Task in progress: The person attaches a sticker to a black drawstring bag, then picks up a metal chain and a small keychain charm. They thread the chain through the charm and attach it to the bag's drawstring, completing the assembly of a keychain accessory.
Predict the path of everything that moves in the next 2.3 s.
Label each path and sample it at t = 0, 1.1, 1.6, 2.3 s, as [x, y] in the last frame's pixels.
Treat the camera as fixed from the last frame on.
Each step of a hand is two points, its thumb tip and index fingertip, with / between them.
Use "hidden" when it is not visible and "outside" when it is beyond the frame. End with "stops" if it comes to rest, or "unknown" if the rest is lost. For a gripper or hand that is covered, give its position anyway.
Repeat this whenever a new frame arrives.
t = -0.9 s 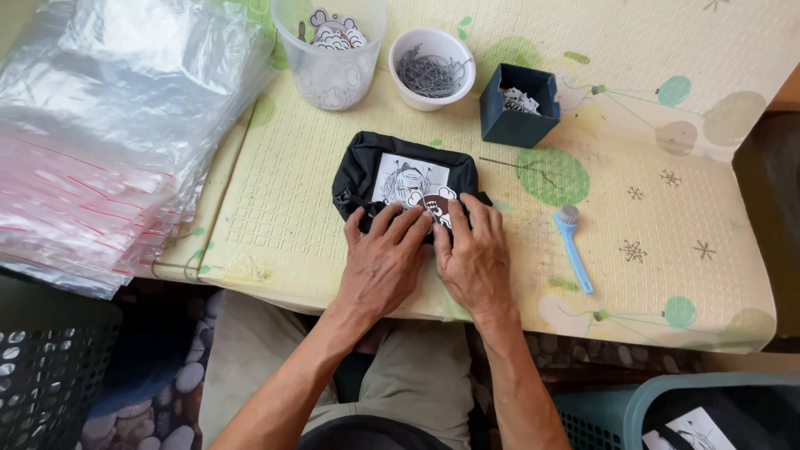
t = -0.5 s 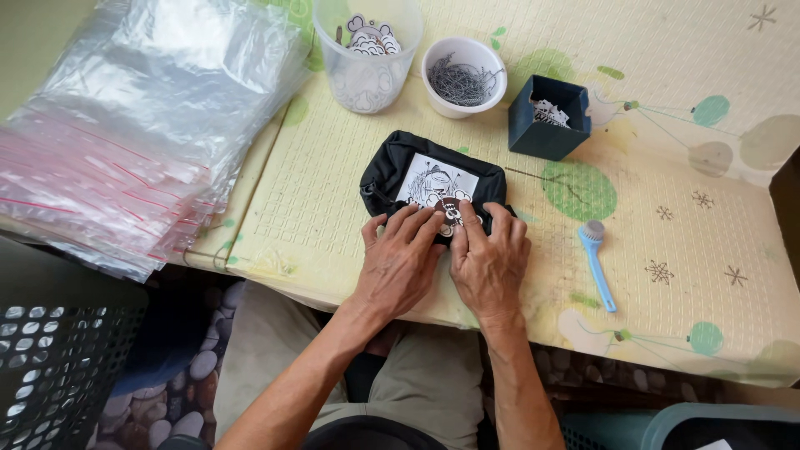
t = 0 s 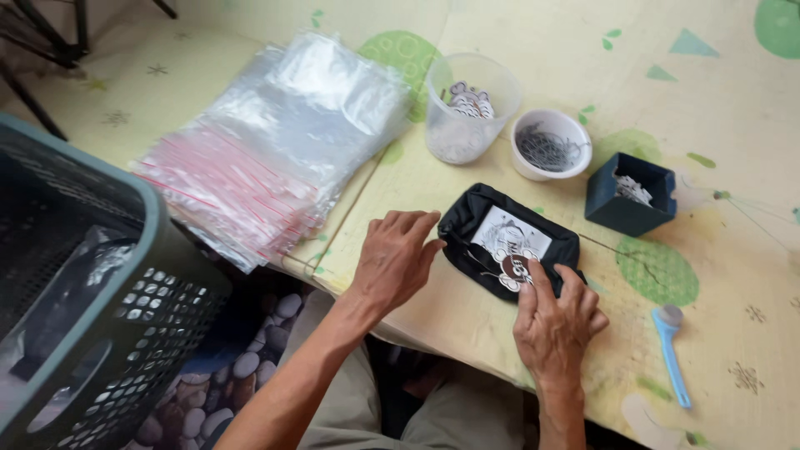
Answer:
black pouch with label and bear tag: [508, 244] [514, 257] [542, 289] [614, 319]
clear plastic zip bag: hidden [325, 137] [348, 158] [436, 229]
left hand: [441, 242]/[437, 217] [288, 191]/[304, 201] [398, 201]/[388, 215] [448, 293]/[443, 295]
right hand: [524, 289]/[529, 264] [514, 306]/[539, 281] [550, 354]/[573, 316] [551, 364]/[574, 344]

